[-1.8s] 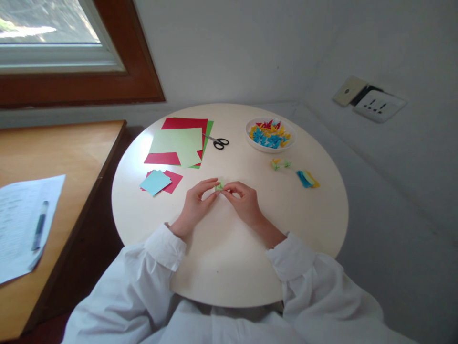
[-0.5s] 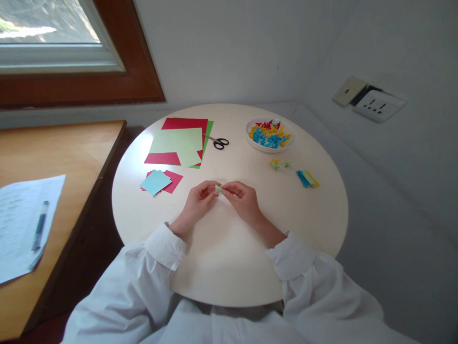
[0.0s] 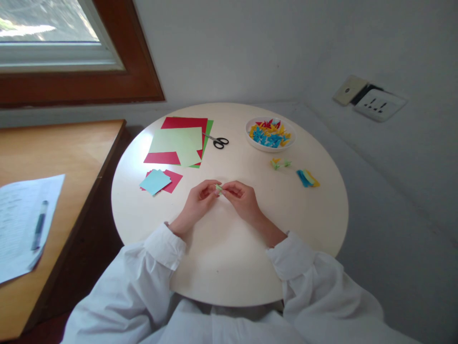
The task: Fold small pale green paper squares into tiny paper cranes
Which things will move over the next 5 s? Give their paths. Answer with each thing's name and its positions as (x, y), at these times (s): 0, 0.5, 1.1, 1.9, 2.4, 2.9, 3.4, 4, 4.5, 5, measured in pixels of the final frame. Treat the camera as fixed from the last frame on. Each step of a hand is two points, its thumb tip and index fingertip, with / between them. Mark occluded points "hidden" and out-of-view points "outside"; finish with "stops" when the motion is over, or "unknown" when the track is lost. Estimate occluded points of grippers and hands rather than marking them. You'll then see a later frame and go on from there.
left hand: (222, 190)/(222, 186) (222, 190)/(219, 189) (219, 188)/(215, 192) (220, 191)/(217, 194) (224, 192)/(222, 193) (219, 188)/(216, 193) (217, 188)/(215, 189) (217, 187)/(213, 188) (217, 191)/(218, 190) (221, 190)/(221, 189)

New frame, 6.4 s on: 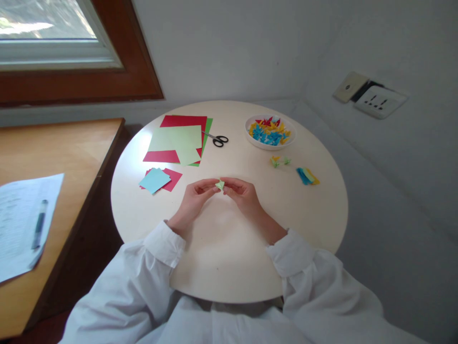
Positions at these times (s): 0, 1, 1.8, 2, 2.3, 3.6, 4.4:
left hand: (220, 188)/(222, 181) (223, 191)/(222, 184) (220, 189)/(217, 190) (222, 190)/(218, 192) (223, 190)/(219, 194) (225, 194)/(225, 193) (223, 191)/(222, 191)
right hand: (222, 189)/(220, 181) (223, 189)/(221, 185) (221, 187)/(222, 190) (222, 189)/(222, 192) (220, 190)/(222, 189) (230, 185)/(232, 185) (225, 191)/(225, 190)

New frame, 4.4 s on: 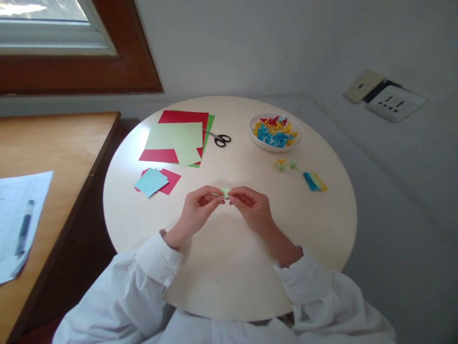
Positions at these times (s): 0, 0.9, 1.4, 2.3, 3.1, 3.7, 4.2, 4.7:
left hand: (226, 198)/(224, 197) (225, 193)/(224, 195) (226, 195)/(225, 195) (226, 196)/(220, 199) (229, 197)/(226, 191) (226, 193)/(224, 196) (229, 195)/(225, 196) (224, 194)/(224, 187)
right hand: (228, 198)/(228, 196) (229, 195)/(229, 195) (229, 194)/(230, 196) (227, 196)/(229, 197) (229, 193)/(237, 188) (228, 193)/(234, 187) (229, 193)/(227, 193) (226, 197)/(226, 191)

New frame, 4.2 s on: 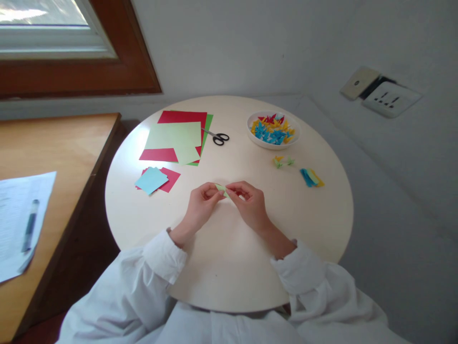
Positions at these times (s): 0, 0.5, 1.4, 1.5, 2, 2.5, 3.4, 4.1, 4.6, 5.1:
left hand: (227, 191)/(224, 193) (222, 190)/(223, 184) (226, 190)/(220, 190) stops

